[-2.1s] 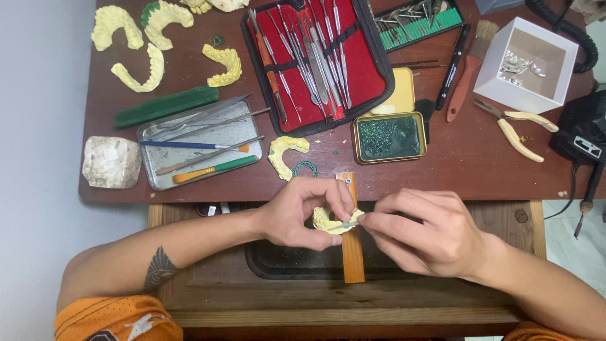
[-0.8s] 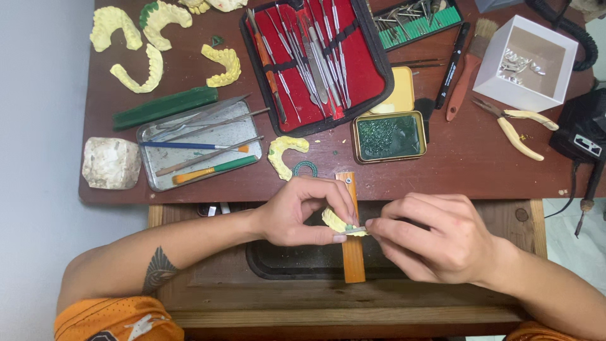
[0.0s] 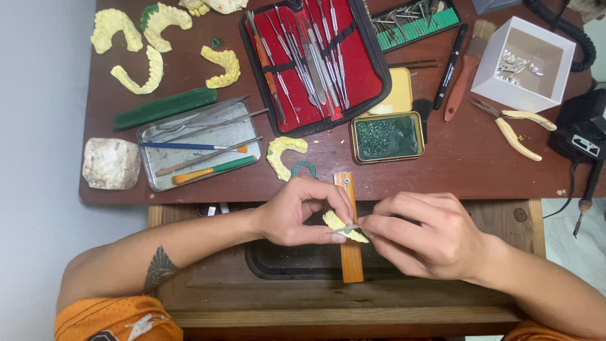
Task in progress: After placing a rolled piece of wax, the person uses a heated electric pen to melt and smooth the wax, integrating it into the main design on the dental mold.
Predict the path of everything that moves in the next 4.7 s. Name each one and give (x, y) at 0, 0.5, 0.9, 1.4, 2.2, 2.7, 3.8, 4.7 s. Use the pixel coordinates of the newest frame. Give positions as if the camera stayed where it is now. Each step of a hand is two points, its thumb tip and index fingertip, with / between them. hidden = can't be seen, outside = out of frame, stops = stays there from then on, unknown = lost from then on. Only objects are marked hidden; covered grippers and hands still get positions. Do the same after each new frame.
yellow dental mold with green wax spot: (344, 228) (342, 227) (338, 234) (346, 254) (329, 255) (345, 225) (335, 210) (339, 214)
thin metal file: (354, 226) (353, 225) (380, 209) (357, 147) (208, 124) (236, 119) stops
black soft-bristled brush: (422, 115) (422, 115) (422, 115) (422, 115) (422, 115) (422, 115) (379, 203) (389, 239)
left hand: (343, 241)/(347, 225) (344, 243)/(345, 225) (340, 249)/(338, 232) (347, 263)/(352, 248) (340, 268)/(339, 251) (349, 237)/(349, 221) (346, 220)/(344, 208) (349, 221)/(347, 210)
right hand: (369, 230)/(367, 221) (370, 234)/(366, 222) (390, 217)/(391, 208) (374, 162)/(367, 153) (222, 122)/(216, 117) (474, 93)/(478, 70) (416, 215)/(414, 205) (432, 270)/(427, 245)

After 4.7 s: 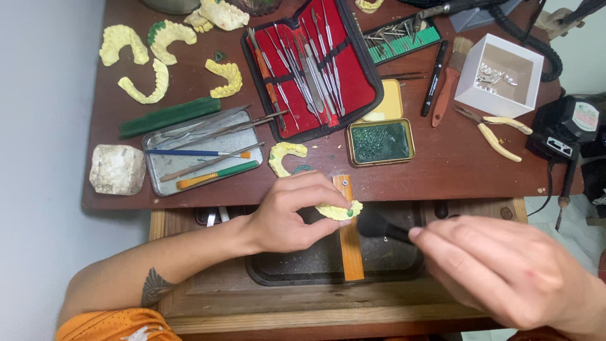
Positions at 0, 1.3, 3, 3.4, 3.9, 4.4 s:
black soft-bristled brush: (390, 230) (414, 95) stops
black corded electric wax pen: (568, 182) (568, 182) (528, 139) (458, 130) (450, 140) (447, 143)
left hand: (350, 218)/(348, 207) (349, 226)/(347, 212) (341, 231)/(339, 213) (349, 221)/(349, 203) (353, 214)/(356, 195) (352, 213)/(354, 195)
right hand: (431, 257)/(425, 233) (439, 121)/(434, 113) (566, 142)/(545, 117) (435, 140)/(430, 126) (403, 153)/(414, 140) (392, 150)/(405, 144)

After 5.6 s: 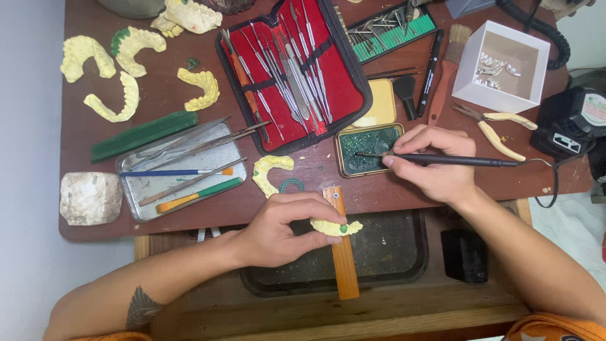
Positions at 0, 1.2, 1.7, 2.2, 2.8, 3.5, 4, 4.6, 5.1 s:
black corded electric wax pen: (441, 159) (440, 159) (440, 160) (440, 160) (440, 160) (430, 195) (421, 197) stops
right hand: (384, 156)/(396, 155) (383, 156)/(396, 155) (384, 157)/(397, 156) (384, 156)/(395, 155) (385, 157)/(396, 154) (395, 218)/(401, 200) (390, 218)/(396, 202) (382, 222)/(391, 207) (382, 223)/(391, 208)

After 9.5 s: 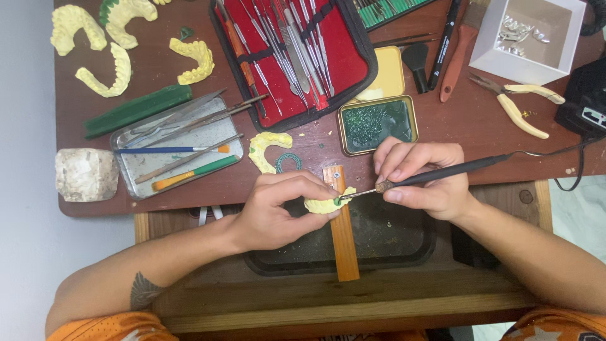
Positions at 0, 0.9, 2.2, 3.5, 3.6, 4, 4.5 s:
black corded electric wax pen: (426, 177) (426, 177) (427, 176) (426, 177) (426, 177) (430, 174) (447, 160)
left hand: (336, 209)/(336, 200) (335, 209)/(337, 200) (334, 209)/(336, 201) (335, 210)/(337, 201) (335, 209)/(337, 200) (334, 209)/(334, 197) (320, 216)/(329, 196)
right hand: (384, 199)/(394, 184) (385, 198)/(394, 183) (385, 199)/(394, 184) (384, 200)/(394, 185) (384, 200)/(395, 186) (392, 195)/(401, 179) (418, 175)/(426, 157)

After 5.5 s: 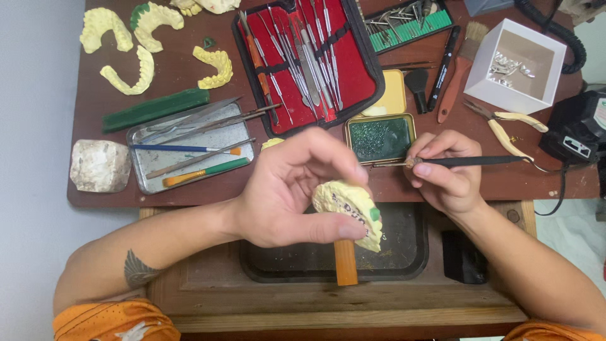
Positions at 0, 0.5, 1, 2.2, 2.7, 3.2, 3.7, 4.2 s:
yellow dental mold with green wax spot: (350, 212) (345, 214) (349, 220) (331, 195) (330, 194) (329, 195) (329, 196) (329, 204)
left hand: (358, 234)/(358, 173) (352, 230)/(359, 200) (355, 237)/(366, 208) (344, 220)/(346, 185) (340, 214)/(345, 185) (338, 216)/(344, 190) (339, 221)/(346, 183) (341, 226)/(346, 196)
right hand: (417, 170)/(426, 159) (416, 170)/(425, 160) (415, 172)/(424, 161) (395, 151)/(407, 145) stops

